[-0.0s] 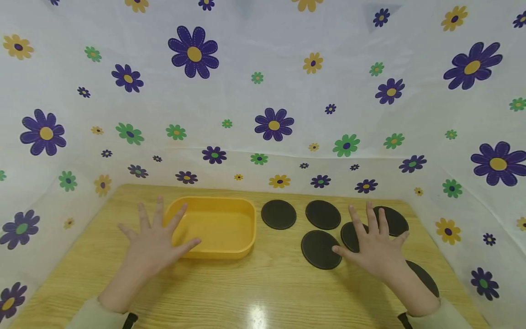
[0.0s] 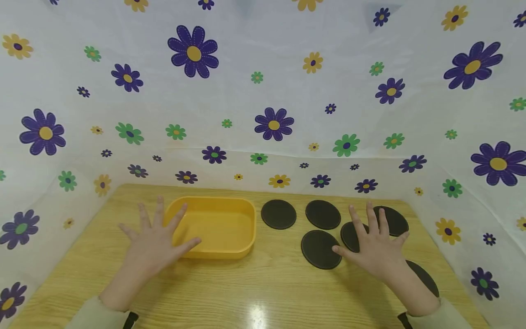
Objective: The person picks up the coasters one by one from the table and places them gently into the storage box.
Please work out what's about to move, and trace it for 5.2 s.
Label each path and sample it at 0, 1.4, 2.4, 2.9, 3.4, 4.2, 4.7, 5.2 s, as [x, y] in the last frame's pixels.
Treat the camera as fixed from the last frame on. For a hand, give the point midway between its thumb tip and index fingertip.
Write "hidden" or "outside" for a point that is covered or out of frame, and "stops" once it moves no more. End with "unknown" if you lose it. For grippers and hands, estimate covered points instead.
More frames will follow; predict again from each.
black round coaster: [390, 221] [390, 221] [390, 221] [390, 221] [387, 218] [386, 218] [380, 213] [362, 207]

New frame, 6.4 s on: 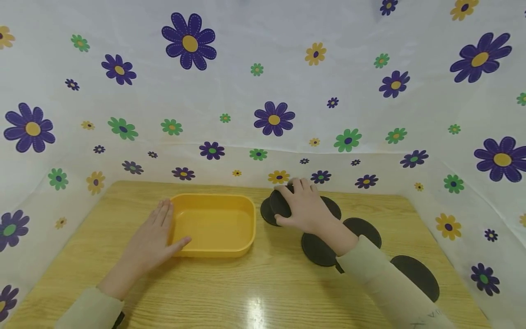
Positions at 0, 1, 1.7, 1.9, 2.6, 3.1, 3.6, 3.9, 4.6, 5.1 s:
black round coaster: [288, 201] [231, 216] [226, 229] stops
right hand: [277, 200] [222, 217] [215, 225] [215, 226] [226, 214] [246, 200] [263, 199] [267, 204] [268, 209] [267, 209]

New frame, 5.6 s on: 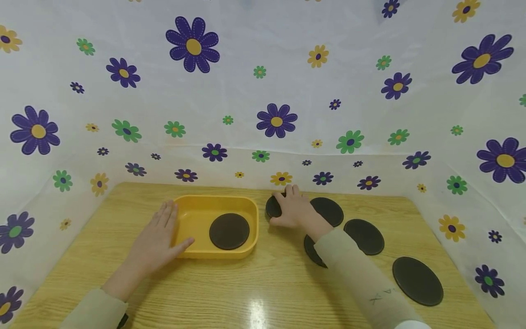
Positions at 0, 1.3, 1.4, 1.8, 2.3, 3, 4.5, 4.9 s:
black round coaster: [283, 207] [240, 210] [237, 213] [228, 221] [228, 227] stops
right hand: [273, 205] [232, 212] [228, 214] [220, 221] [218, 226] [220, 224] [277, 199] [293, 199]

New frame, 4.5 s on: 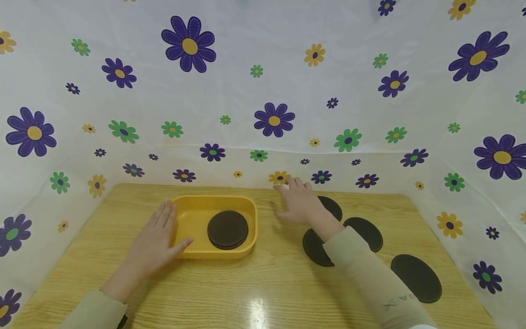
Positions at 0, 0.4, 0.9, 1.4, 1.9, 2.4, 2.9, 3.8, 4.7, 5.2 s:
black round coaster: [325, 211] [325, 211] [325, 211] [323, 210] [324, 210] [324, 209] [324, 207] [298, 203] [258, 210] [237, 219]
right hand: [276, 198] [291, 199] [304, 200] [311, 204] [311, 204] [311, 204] [313, 201] [287, 199] [247, 210] [227, 220]

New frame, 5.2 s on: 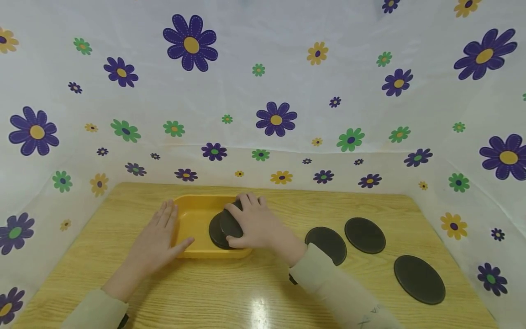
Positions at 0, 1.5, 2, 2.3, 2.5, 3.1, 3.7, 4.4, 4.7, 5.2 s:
black round coaster: [238, 218] [229, 230] stops
right hand: [229, 220] [221, 223] [231, 223] [245, 224] [255, 224] [287, 229] [306, 236] [311, 242] stops

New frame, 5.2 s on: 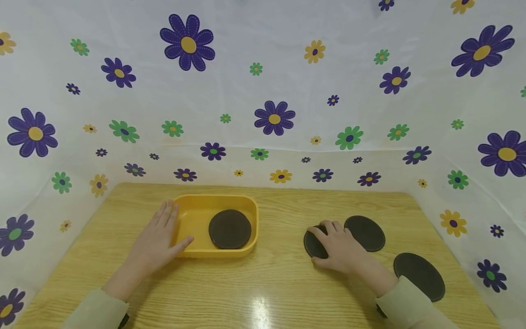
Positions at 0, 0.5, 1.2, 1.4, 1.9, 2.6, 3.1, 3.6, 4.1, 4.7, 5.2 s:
black round coaster: [325, 244] [321, 241] [304, 223] [295, 216] [273, 210] [245, 211] [232, 219] [230, 226] stops
right hand: [310, 240] [307, 238] [292, 221] [283, 217] [262, 210] [235, 213] [222, 219] [220, 225] [221, 225] [231, 218] [254, 211]

